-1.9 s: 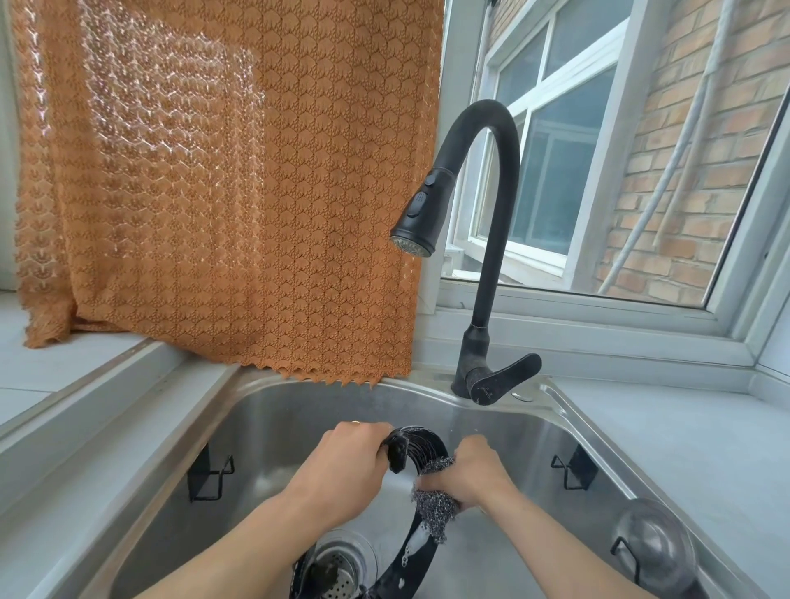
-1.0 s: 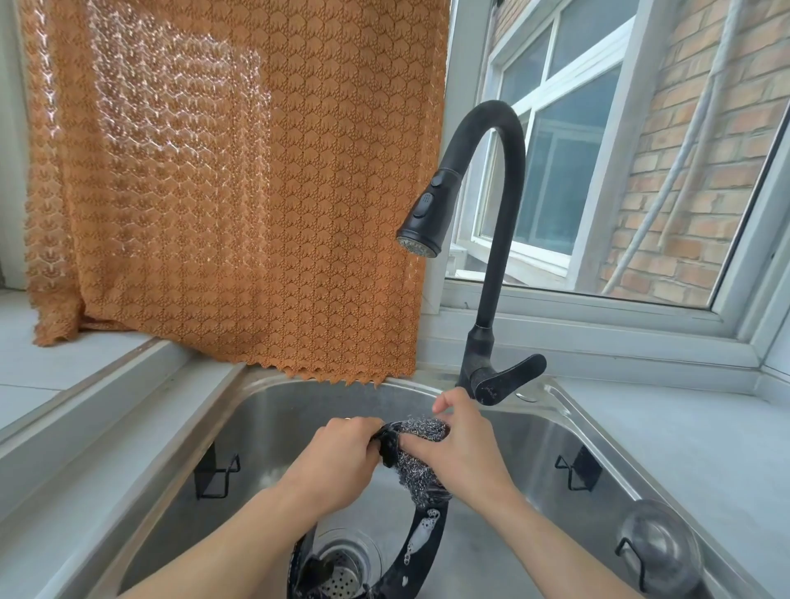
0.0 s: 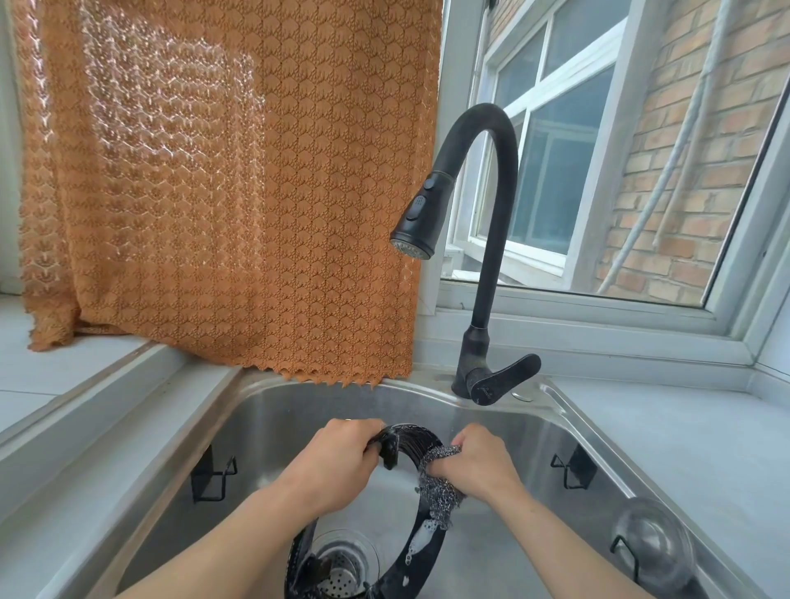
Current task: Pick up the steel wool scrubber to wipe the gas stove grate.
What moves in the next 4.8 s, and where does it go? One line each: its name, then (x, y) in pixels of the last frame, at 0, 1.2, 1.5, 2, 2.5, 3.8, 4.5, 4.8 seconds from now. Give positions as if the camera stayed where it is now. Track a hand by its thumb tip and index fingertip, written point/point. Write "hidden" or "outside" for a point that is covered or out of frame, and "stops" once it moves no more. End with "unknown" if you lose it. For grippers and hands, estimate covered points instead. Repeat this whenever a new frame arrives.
steel wool scrubber: (439, 484) (415, 434) (434, 438) (465, 486) (456, 436) (412, 441) (405, 432) (403, 456)
left hand: (372, 437)/(380, 455) (366, 440)/(377, 454) (368, 440)/(376, 456) (363, 439)/(372, 456) (366, 438)/(376, 455) (364, 440)/(373, 460) (374, 423)/(368, 454) (378, 420)/(366, 451)
right hand: (426, 471)/(451, 459) (395, 427)/(395, 413) (413, 417)/(418, 409) (447, 462)/(456, 450) (438, 423)/(453, 408) (399, 423)/(413, 410) (384, 426)/(395, 418) (385, 436)/(399, 440)

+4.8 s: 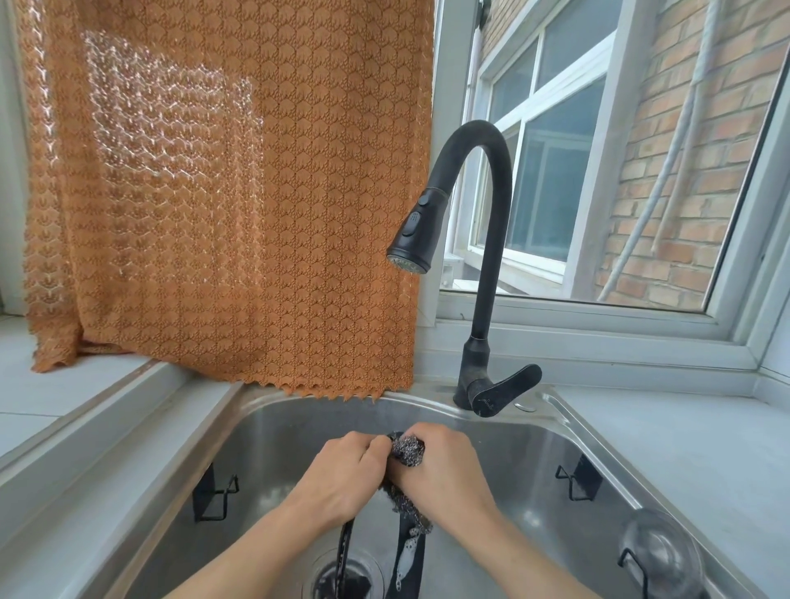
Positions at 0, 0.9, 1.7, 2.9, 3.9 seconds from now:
black round stove grate: (383, 534) (365, 536) (388, 528) (381, 544) (369, 541)
steel wool scrubber: (405, 471) (473, 515) (447, 459) (411, 460) (454, 463)
left hand: (379, 435)/(367, 467) (370, 450)/(374, 473) (379, 481)/(373, 466) (389, 457)/(385, 484) (359, 459)/(366, 478)
right hand: (386, 450)/(401, 454) (451, 515)/(461, 491) (436, 449)/(427, 432) (407, 476)/(410, 460) (447, 444)/(464, 427)

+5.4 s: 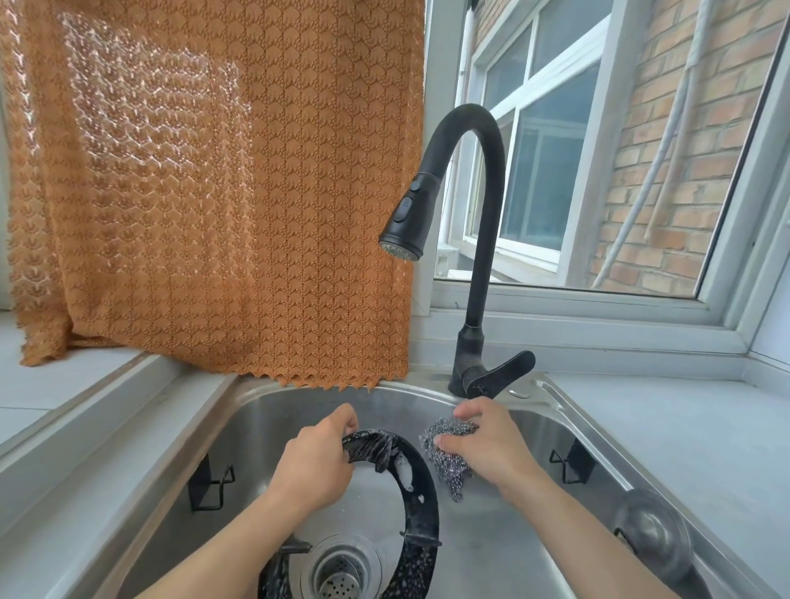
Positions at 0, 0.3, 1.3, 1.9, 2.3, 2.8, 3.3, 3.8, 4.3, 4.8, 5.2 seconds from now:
black round stove grate: (351, 531) (350, 538) (349, 545) stops
steel wool scrubber: (447, 453) (419, 467) (434, 529) (412, 470) (409, 448) (427, 500) (440, 540) (411, 453) (426, 467) (452, 535) (419, 502)
left hand: (334, 456)/(350, 437) (341, 463)/(343, 446) (361, 447)/(361, 462) (358, 448)/(359, 446) (359, 456)/(361, 467) stops
right hand: (433, 438)/(452, 414) (404, 477)/(409, 443) (407, 531)/(439, 504) (400, 476)/(420, 442) (398, 465)/(414, 433) (411, 506)/(430, 468) (416, 548)/(438, 489) (396, 469)/(419, 435) (411, 484)/(429, 444) (429, 550)/(442, 488) (393, 500)/(420, 448)

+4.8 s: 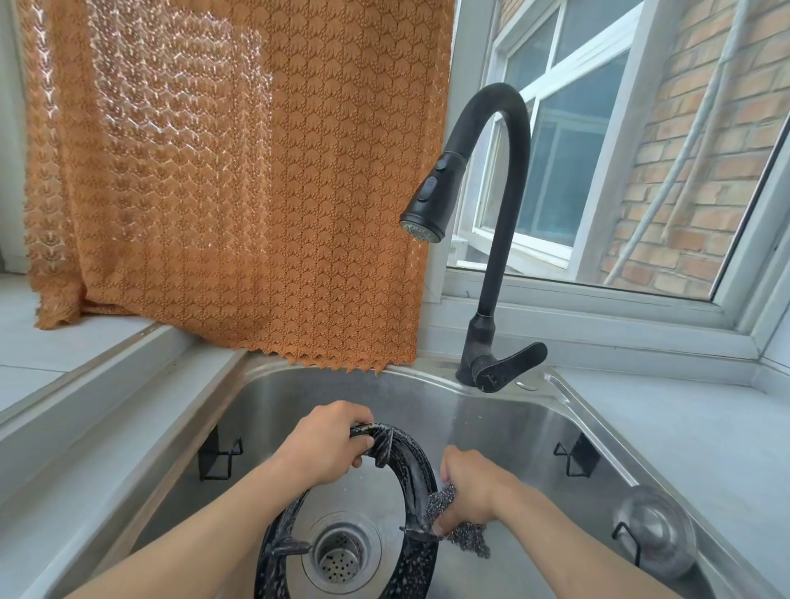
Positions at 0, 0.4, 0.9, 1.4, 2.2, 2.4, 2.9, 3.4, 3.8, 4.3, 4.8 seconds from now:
black round stove grate: (348, 526) (350, 525) (355, 527) (358, 524) (362, 524) (360, 522) (357, 519) stops
steel wool scrubber: (454, 519) (424, 484) (413, 456) (437, 511) (441, 512) (470, 512) (464, 497) (466, 501) (459, 472) (420, 422) (449, 449)
left hand: (365, 434)/(366, 445) (365, 432)/(367, 443) (370, 432)/(372, 442) (378, 428)/(379, 438) (388, 423)/(389, 428) (380, 421)/(383, 423) (374, 421)/(377, 424) (375, 423)/(376, 434) stops
right hand: (431, 531)/(445, 473) (398, 481)/(427, 432) (390, 464)/(427, 423) (403, 504)/(448, 455) (409, 495)/(460, 448) (435, 494)/(484, 452) (434, 497)/(470, 468) (438, 499)/(469, 473) (435, 477)/(447, 446) (413, 433)/(401, 407) (433, 467)/(435, 440)

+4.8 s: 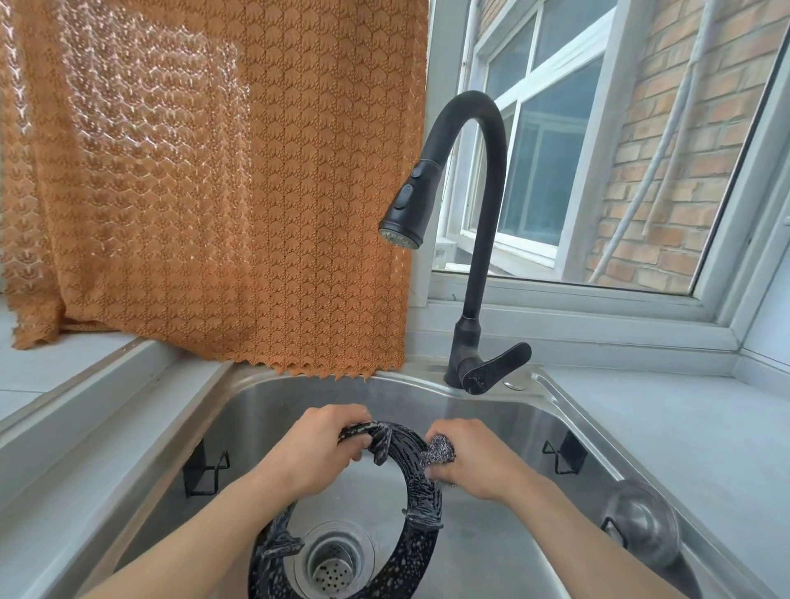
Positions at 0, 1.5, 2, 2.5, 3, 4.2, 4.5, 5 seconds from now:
black round stove grate: (347, 522) (385, 492) (385, 497) (385, 493) (381, 490) (389, 500) stops
steel wool scrubber: (438, 453) (395, 464) (402, 464) (402, 461) (406, 467) (451, 451) (442, 464) (453, 449)
left hand: (367, 433)/(366, 446) (346, 448)/(348, 458) (348, 450)/(354, 462) (349, 448)/(350, 459) (348, 447)/(348, 460) (368, 447)/(392, 455) (375, 457)/(386, 458) (365, 459)/(374, 455)
right hand: (422, 472)/(423, 444) (368, 445)/(380, 439) (367, 453)/(390, 439) (365, 451)/(389, 439) (382, 436)/(417, 452) (428, 428)/(476, 409) (423, 439)/(465, 412) (432, 431)/(474, 406)

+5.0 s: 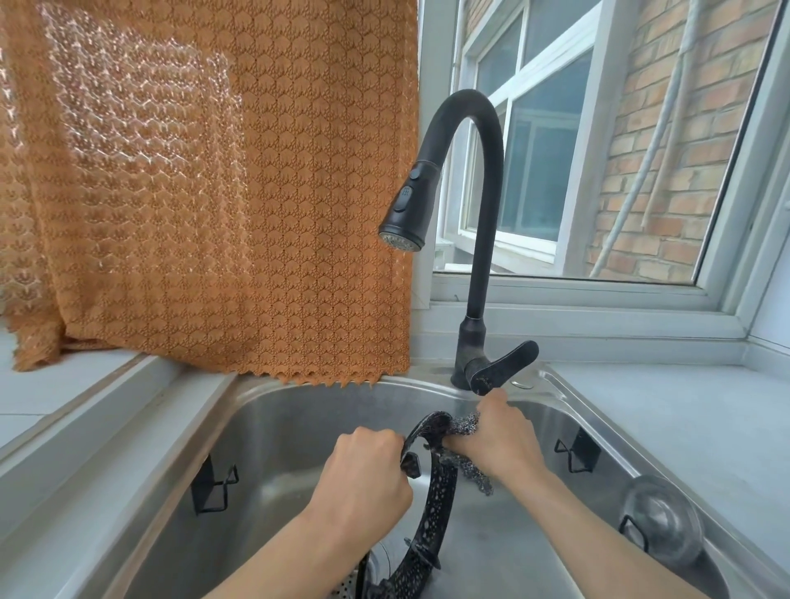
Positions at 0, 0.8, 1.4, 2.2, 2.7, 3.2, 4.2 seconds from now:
black round stove grate: (405, 514) (407, 518) (403, 517) (398, 513) (399, 514) (401, 509) (390, 503)
steel wool scrubber: (464, 452) (457, 456) (460, 455) (409, 436) (435, 420) (467, 455) (412, 428)
left hand: (376, 466)/(385, 462) (378, 462)/(389, 463) (378, 460)/(389, 461) (368, 455)/(380, 458) (372, 456)/(383, 461) (377, 457)/(400, 460) (366, 439)/(387, 433)
right hand: (442, 434)/(483, 408) (429, 450)/(470, 415) (436, 440)/(478, 409) (400, 446)/(421, 413) (414, 427)/(450, 398) (440, 439)/(465, 420) (394, 428)/(395, 409)

